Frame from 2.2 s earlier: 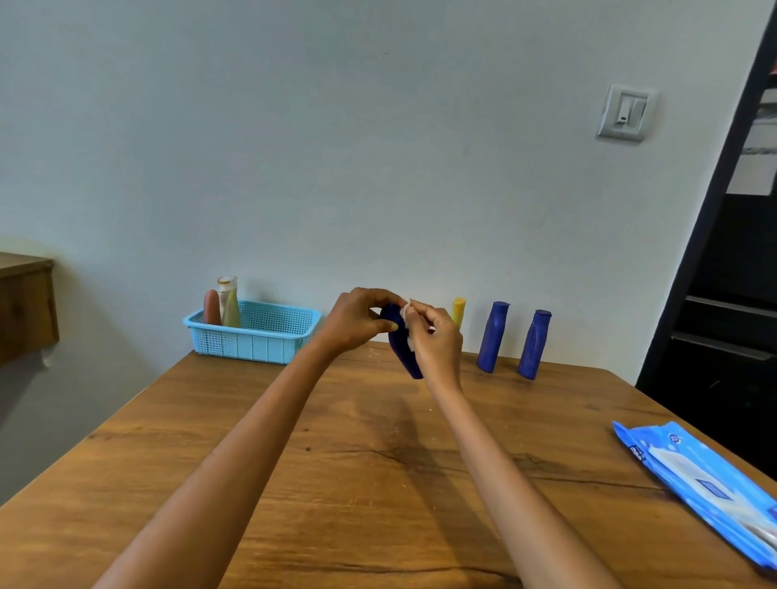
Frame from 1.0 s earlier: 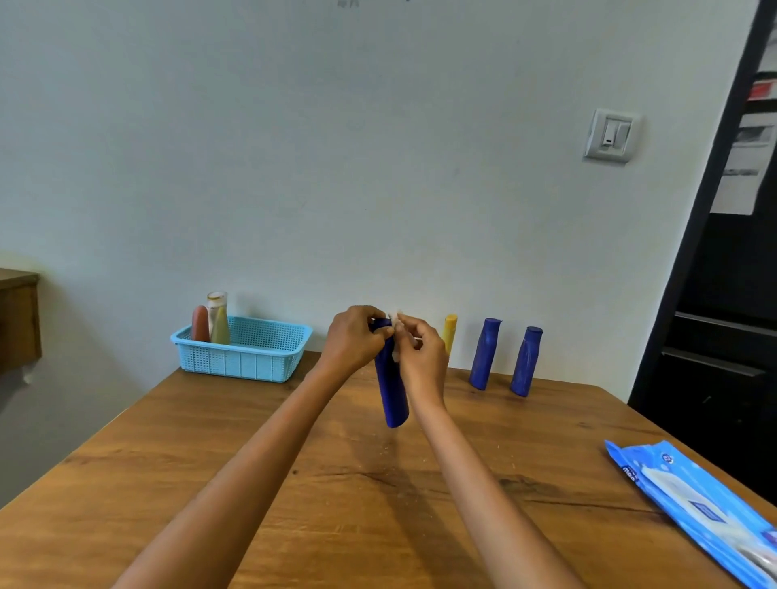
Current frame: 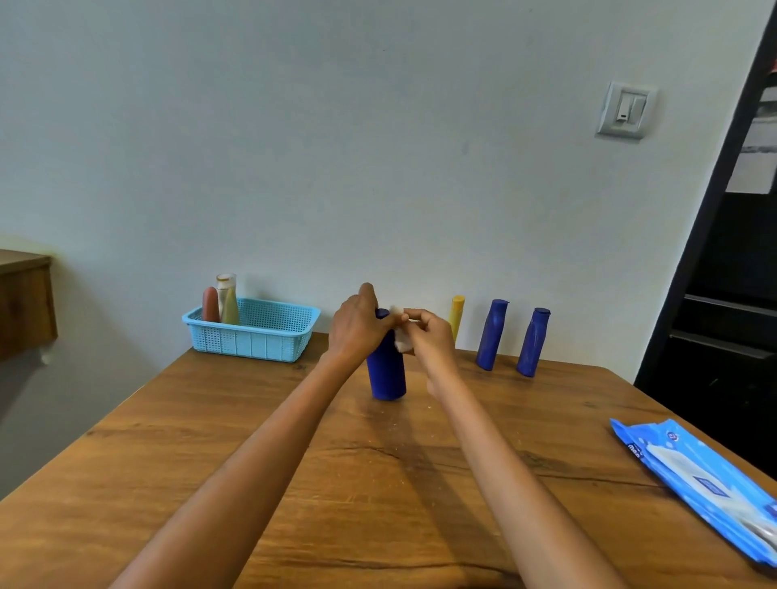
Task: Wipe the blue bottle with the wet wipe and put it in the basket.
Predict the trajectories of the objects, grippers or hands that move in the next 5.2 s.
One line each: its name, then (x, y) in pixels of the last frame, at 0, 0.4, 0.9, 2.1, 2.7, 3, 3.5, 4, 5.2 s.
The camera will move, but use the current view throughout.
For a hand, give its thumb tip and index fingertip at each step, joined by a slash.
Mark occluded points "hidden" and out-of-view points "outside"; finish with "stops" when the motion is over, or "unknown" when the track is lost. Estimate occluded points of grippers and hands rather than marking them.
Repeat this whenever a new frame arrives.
dark blue bottle: (385, 358) (387, 362) (380, 363) (385, 323) (405, 330) (405, 335) (392, 327) (372, 319) (244, 298)
white wet wipe: (401, 334) (408, 361) (402, 381) (410, 369) (416, 366) (419, 345) (405, 342) (399, 340) (298, 293)
left hand: (401, 310)/(373, 307) (409, 305)/(376, 306) (403, 305)/(371, 302) (361, 273)/(350, 290) (396, 292)/(377, 297) (401, 298)/(379, 304) (392, 288)/(387, 285) (362, 278)/(369, 272) (246, 269)/(248, 248)
right hand: (399, 309)/(397, 311) (409, 340)/(402, 337) (402, 360)/(394, 358) (411, 356)/(410, 349) (415, 366)/(418, 360) (423, 342)/(429, 327) (408, 328)/(412, 311) (400, 331)/(398, 328) (301, 299)/(300, 288)

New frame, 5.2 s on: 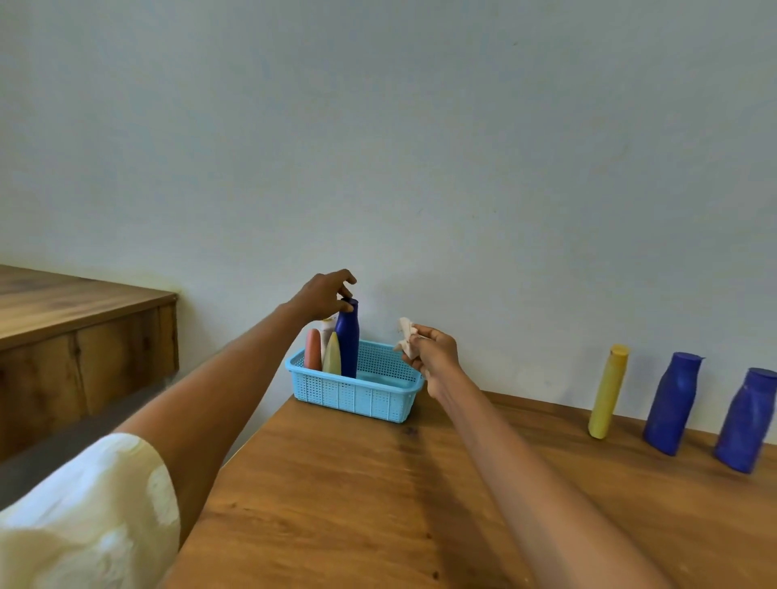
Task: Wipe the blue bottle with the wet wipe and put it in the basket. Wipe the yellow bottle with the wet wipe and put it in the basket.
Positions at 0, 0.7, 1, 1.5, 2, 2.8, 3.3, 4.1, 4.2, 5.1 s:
yellow bottle: (608, 392) (608, 392) (608, 392) (601, 392) (537, 452) (496, 433) (504, 449) (525, 464) (527, 467) (508, 452)
white wet wipe: (407, 336) (540, 336) (658, 337) (671, 346) (570, 422) (516, 476) (533, 491) (567, 503) (559, 488) (517, 477)
left hand: (349, 308)/(352, 284) (475, 356)/(478, 350) (604, 373)/(582, 350) (602, 349)/(594, 337) (512, 390)/(502, 372) (493, 404)/(492, 401) (485, 411)/(480, 406) (494, 409)/(489, 398) (501, 407)/(497, 397) (495, 402)/(484, 406)
right hand: (411, 344)/(409, 331) (542, 340)/(534, 335) (663, 330)/(653, 324) (684, 333)/(676, 329) (583, 400)/(564, 393) (513, 450)/(505, 436) (527, 463)/(519, 455) (566, 480)/(554, 476) (554, 459)/(537, 453) (530, 484)/(523, 464)

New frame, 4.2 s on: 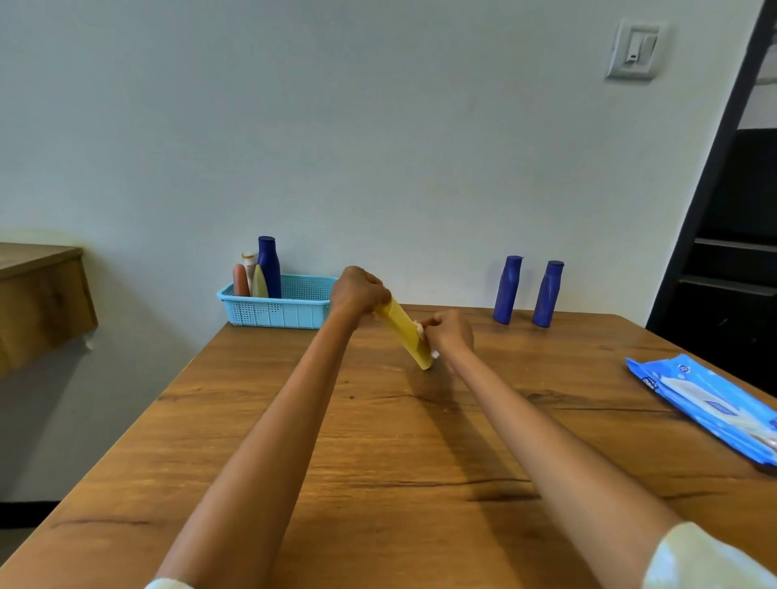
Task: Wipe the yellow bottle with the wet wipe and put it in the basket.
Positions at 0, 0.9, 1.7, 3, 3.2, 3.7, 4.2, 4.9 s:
white wet wipe: (429, 344) (399, 336) (435, 354) (412, 305) (403, 311) (404, 310) (411, 337) (423, 337)
left hand: (387, 295)/(385, 291) (383, 292)/(377, 297) (386, 293)/(380, 281) (406, 288)/(403, 273) (394, 295)/(394, 274) (397, 295)/(395, 277) (401, 298)/(390, 278) (405, 300)/(398, 275)
right hand: (425, 327)/(415, 326) (406, 338)/(403, 328) (432, 336)/(428, 334) (417, 296)/(408, 288) (404, 316)/(404, 300) (405, 313)/(406, 302) (411, 329)/(407, 323) (419, 315)/(415, 323)

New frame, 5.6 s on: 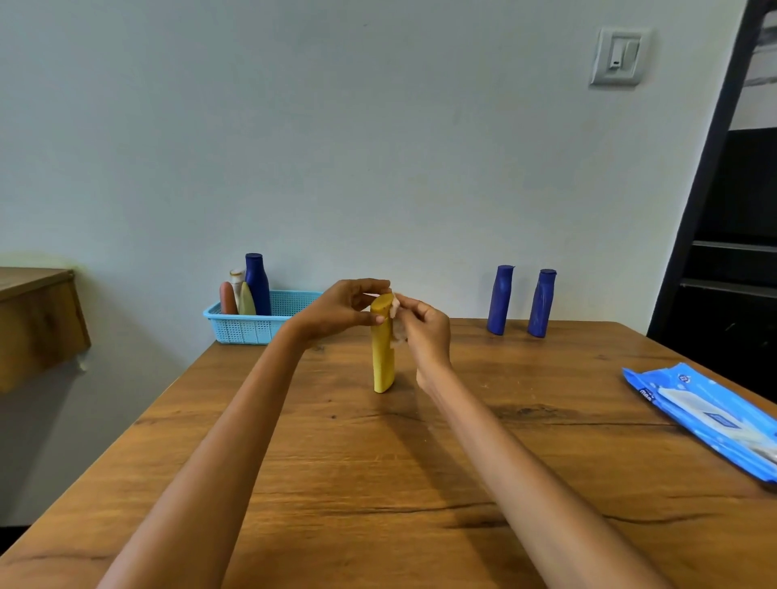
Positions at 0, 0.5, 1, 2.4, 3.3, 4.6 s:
yellow bottle: (382, 345) (383, 345) (373, 309) (358, 316) (352, 337) (357, 338)
white wet wipe: (396, 316) (401, 335) (394, 315) (371, 307) (371, 342) (364, 317)
left hand: (383, 319)/(389, 286) (397, 315)/(378, 270) (360, 274)/(344, 242) (361, 275)/(328, 256) (368, 295)/(344, 280) (350, 291)/(351, 289)
right hand: (399, 303)/(394, 296) (399, 313)/(389, 314) (392, 297)/(386, 296) (366, 289)/(356, 285) (363, 332)/(361, 323) (365, 307)/(366, 314)

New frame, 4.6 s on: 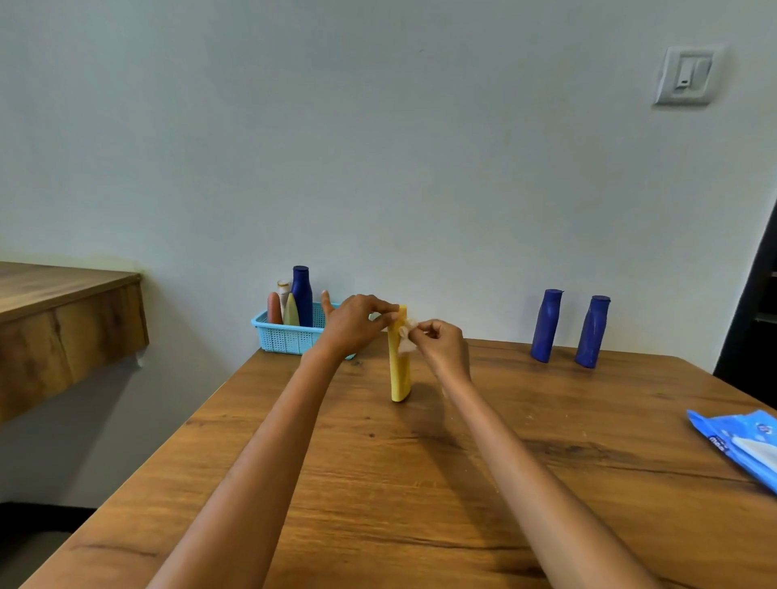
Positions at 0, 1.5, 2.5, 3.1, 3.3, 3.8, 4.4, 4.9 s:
yellow bottle: (398, 356) (395, 351) (390, 332) (409, 329) (408, 331) (411, 334) (404, 329) (402, 333)
white wet wipe: (407, 335) (413, 354) (404, 338) (418, 371) (415, 378) (430, 332) (415, 333) (408, 320)
left hand: (394, 308)/(395, 305) (407, 311)/(387, 306) (390, 287)/(370, 282) (393, 287)/(385, 279) (405, 295)/(395, 279) (415, 302)/(402, 280) (401, 292)/(386, 277) (403, 290)/(375, 265)
right hand: (408, 325)/(408, 331) (404, 344)/(416, 332) (398, 336)/(404, 325) (429, 354)/(414, 349) (419, 353)/(412, 354) (432, 310)/(416, 317) (422, 311)/(408, 302) (411, 333)/(416, 315)

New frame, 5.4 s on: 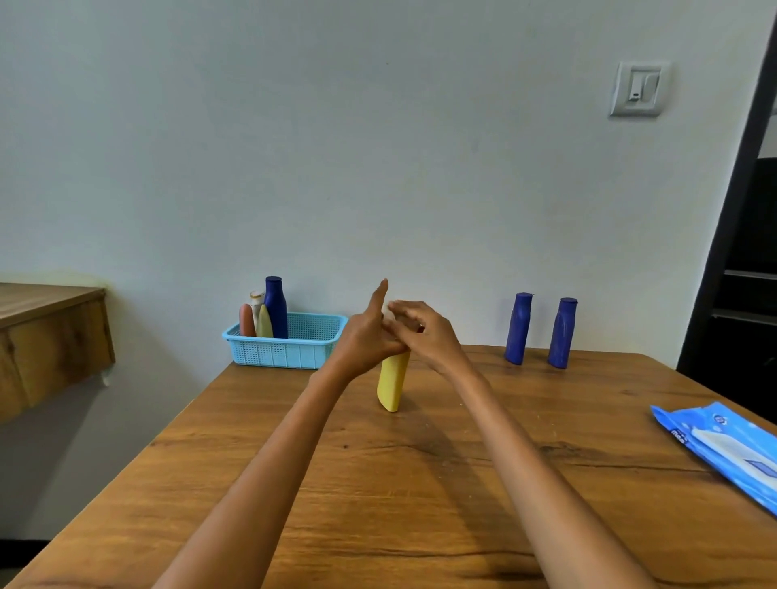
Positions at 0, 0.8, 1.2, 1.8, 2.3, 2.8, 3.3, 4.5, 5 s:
yellow bottle: (393, 368) (389, 366) (391, 367) (392, 369) (386, 367) (369, 364) (374, 363) (367, 359) (369, 332)
white wet wipe: (381, 327) (382, 325) (392, 318) (393, 320) (392, 310) (392, 385) (396, 387) (393, 375) (401, 357)
left hand: (409, 340)/(384, 277) (398, 337)/(374, 281) (404, 336)/(379, 282) (411, 340)/(382, 286) (397, 337)/(395, 316) (380, 336)/(367, 315) (387, 325)/(367, 322) (350, 328)/(346, 324) (340, 312)/(334, 311)
right hand: (388, 313)/(387, 301) (382, 317)/(379, 314) (405, 298)/(397, 299) (389, 319)/(397, 321) (396, 314)/(392, 309) (390, 369)/(391, 370) (394, 369)/(387, 374) (398, 367)/(389, 364) (406, 353)/(405, 345)

